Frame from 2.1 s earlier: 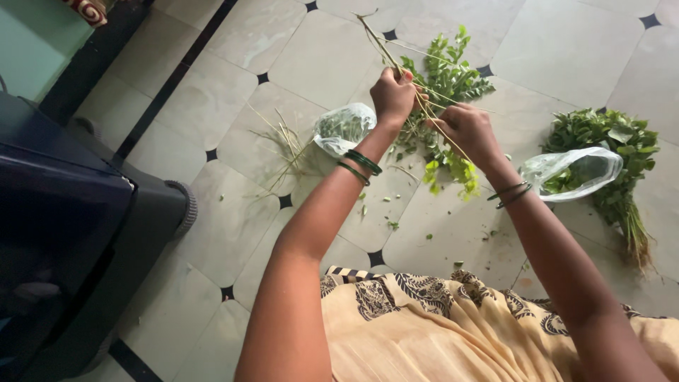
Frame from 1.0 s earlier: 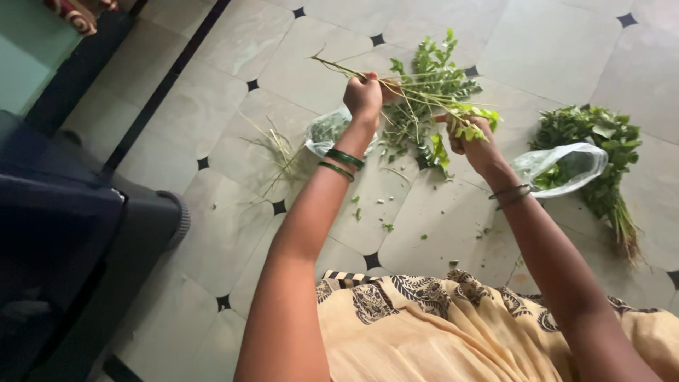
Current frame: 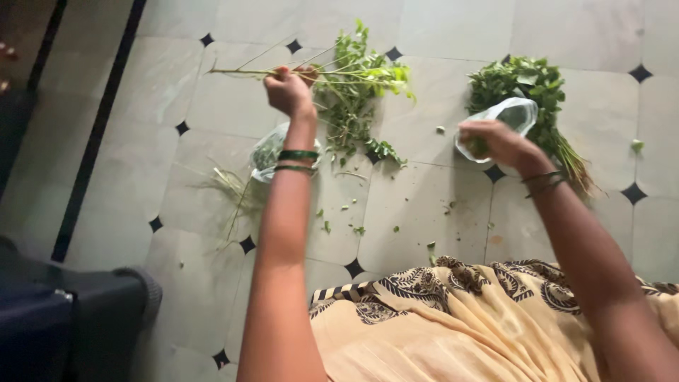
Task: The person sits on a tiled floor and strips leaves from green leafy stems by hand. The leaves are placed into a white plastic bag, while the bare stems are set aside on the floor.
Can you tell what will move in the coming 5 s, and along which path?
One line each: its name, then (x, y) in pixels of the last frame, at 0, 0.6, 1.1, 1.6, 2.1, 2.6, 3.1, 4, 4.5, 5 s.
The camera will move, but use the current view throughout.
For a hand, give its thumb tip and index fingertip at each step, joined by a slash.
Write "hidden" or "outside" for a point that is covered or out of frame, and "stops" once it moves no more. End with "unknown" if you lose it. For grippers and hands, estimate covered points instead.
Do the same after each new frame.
pale green branching curry leaf stem: (313, 74) (348, 81) (356, 83) (358, 96) (295, 97) (278, 97) (327, 104) (308, 91) (342, 100) (317, 82)
left hand: (287, 67)/(290, 71) (329, 69)/(331, 69) (336, 65)/(339, 64) (348, 71)/(350, 77) (273, 73)/(282, 80) (255, 77)/(266, 81) (306, 85)/(312, 81) (281, 71)/(291, 77) (318, 76)/(325, 83) (297, 65)/(305, 70)
right hand: (466, 128)/(464, 137) (505, 107)/(501, 107) (435, 107)/(433, 100) (384, 128)/(391, 127) (380, 131)/(393, 132) (411, 111)/(410, 121) (365, 130)/(364, 129) (386, 132)/(377, 137) (371, 120)/(363, 129) (399, 135)/(399, 146)

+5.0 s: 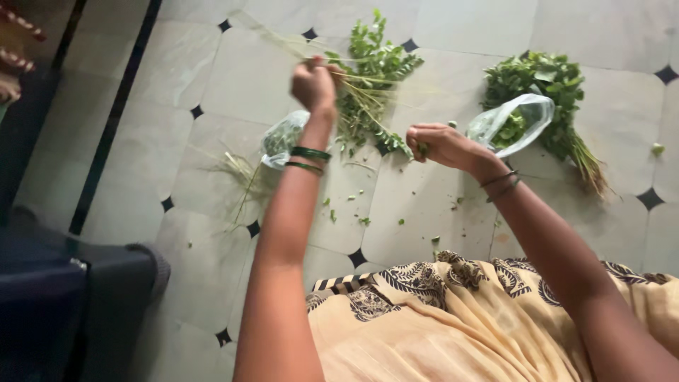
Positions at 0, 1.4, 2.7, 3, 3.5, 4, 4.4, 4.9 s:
pale green branching curry leaf stem: (334, 74) (346, 91) (196, 193) stops
left hand: (315, 57)/(323, 62) (341, 67)/(343, 75) (228, 141)/(216, 140) (231, 152)/(220, 151) (238, 145)/(228, 145) (245, 136)/(235, 134) (262, 123)/(251, 121) (277, 113)/(267, 109)
right hand: (414, 131)/(414, 142) (406, 113)/(402, 106) (326, 185)/(321, 184) (316, 177)/(309, 175) (330, 184)/(323, 186) (345, 153)/(343, 156) (352, 179)/(353, 177) (382, 120)/(381, 121)

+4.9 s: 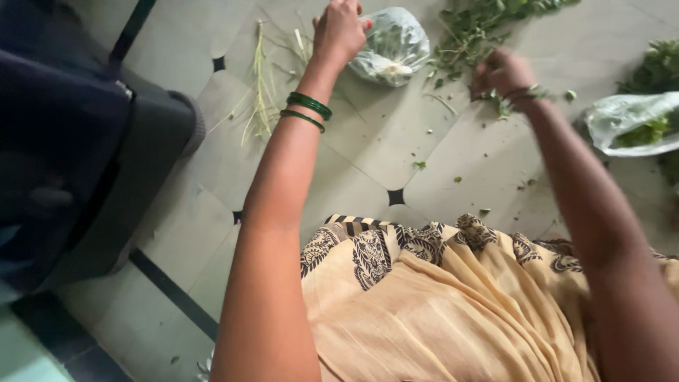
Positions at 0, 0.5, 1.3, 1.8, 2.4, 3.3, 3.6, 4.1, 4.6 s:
brown-stemmed curry leaf sprig: hidden hidden hidden hidden (471, 63) (450, 80) (465, 91) (462, 81) (446, 100)
bunch of curry leaf sprigs: (483, 23) (483, 23) (483, 23) (500, 28) (501, 79) (541, 98) stops
left hand: (369, 21)/(359, 11) (465, 1)/outside (397, 32)/(391, 20) (431, 44)/(439, 23) (454, 53)/(455, 50) outside (498, 9)/outside (476, 11)/(483, 7) (441, 12)/(464, 4)
right hand: (484, 71)/(482, 72) (675, 109)/(678, 113) (481, 106)/(493, 98) (527, 45)/(523, 41) (523, 72)/(511, 71) (524, 18)/(544, 11) (502, 23)/(508, 10) (503, 27)/(501, 42) (539, 28)/(520, 33)

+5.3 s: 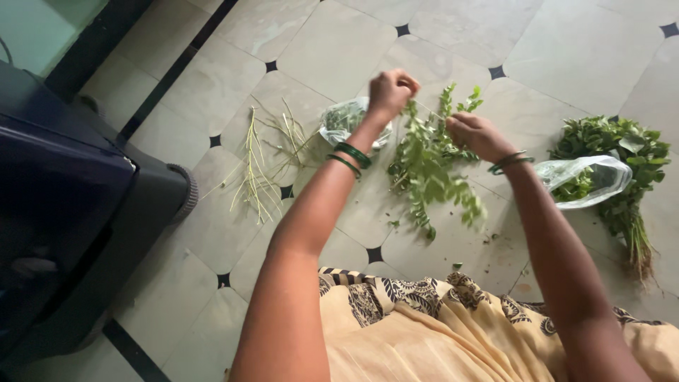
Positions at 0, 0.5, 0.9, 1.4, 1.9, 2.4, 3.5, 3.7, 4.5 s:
brown-stemmed curry leaf sprig: (430, 157) (427, 135) (445, 146) (436, 145) (435, 135) (411, 116) (418, 136) (394, 106) (443, 135)
left hand: (410, 89)/(418, 88) (394, 80)/(400, 78) (435, 93)/(433, 94) (430, 89)/(427, 90) (420, 82)/(417, 83) (379, 69)/(380, 68) (409, 83)/(411, 83) (367, 62)/(371, 61) (443, 80)/(436, 80)
right hand: (449, 119)/(450, 135) (491, 122)/(486, 132) (435, 122)/(444, 116) (433, 124)/(446, 117) (438, 115)/(446, 115) (485, 173)/(490, 168) (457, 119)/(456, 132) (499, 126)/(494, 124) (518, 98)/(503, 117)

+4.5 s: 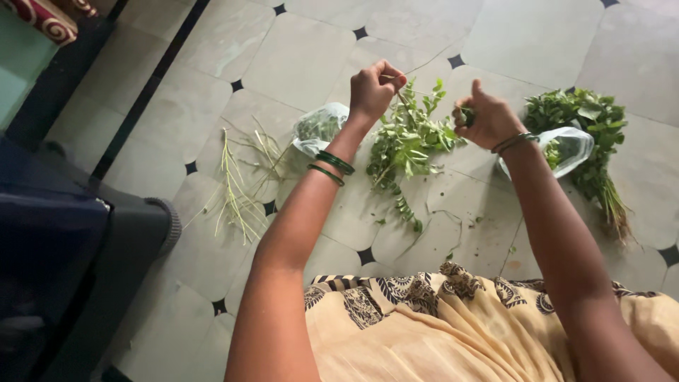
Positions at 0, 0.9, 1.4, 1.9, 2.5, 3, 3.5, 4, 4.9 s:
brown-stemmed curry leaf sprig: (412, 129) (418, 109) (436, 119) (420, 126) (406, 114) (432, 148) (412, 128) (402, 83) (437, 99)
left hand: (403, 77)/(396, 77) (387, 64)/(383, 65) (426, 75)/(421, 77) (428, 89)/(420, 93) (374, 67)/(377, 67) (427, 87)/(422, 91) (386, 71)/(383, 78) (341, 42)/(342, 51) (382, 62)/(384, 65)
right hand: (477, 84)/(466, 105) (547, 129)/(555, 135) (478, 93)/(474, 94) (428, 108)/(433, 111) (479, 107)/(465, 109) (424, 128)/(427, 130) (447, 127)/(446, 129) (505, 107)/(495, 113) (457, 120)/(455, 129)

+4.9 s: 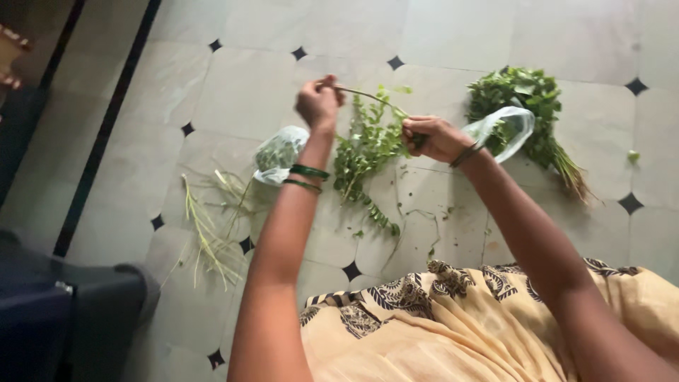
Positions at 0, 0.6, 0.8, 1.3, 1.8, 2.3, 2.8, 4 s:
brown-stemmed curry leaf sprig: (387, 104) (394, 101) (397, 109) (400, 134) (384, 122) (387, 117) (391, 122) (379, 99)
left hand: (328, 78)/(330, 80) (331, 76)/(332, 78) (340, 81)/(343, 80) (366, 83)/(364, 89) (328, 71)/(334, 83) (334, 67)/(340, 78) (350, 64)/(356, 79) (323, 66)/(326, 77)
right hand: (410, 121)/(410, 130) (499, 100)/(502, 104) (497, 77)/(494, 80) (389, 126)/(391, 128) (418, 118)/(420, 127) (489, 104)/(493, 104) (394, 129)/(399, 133) (405, 109)/(398, 124)

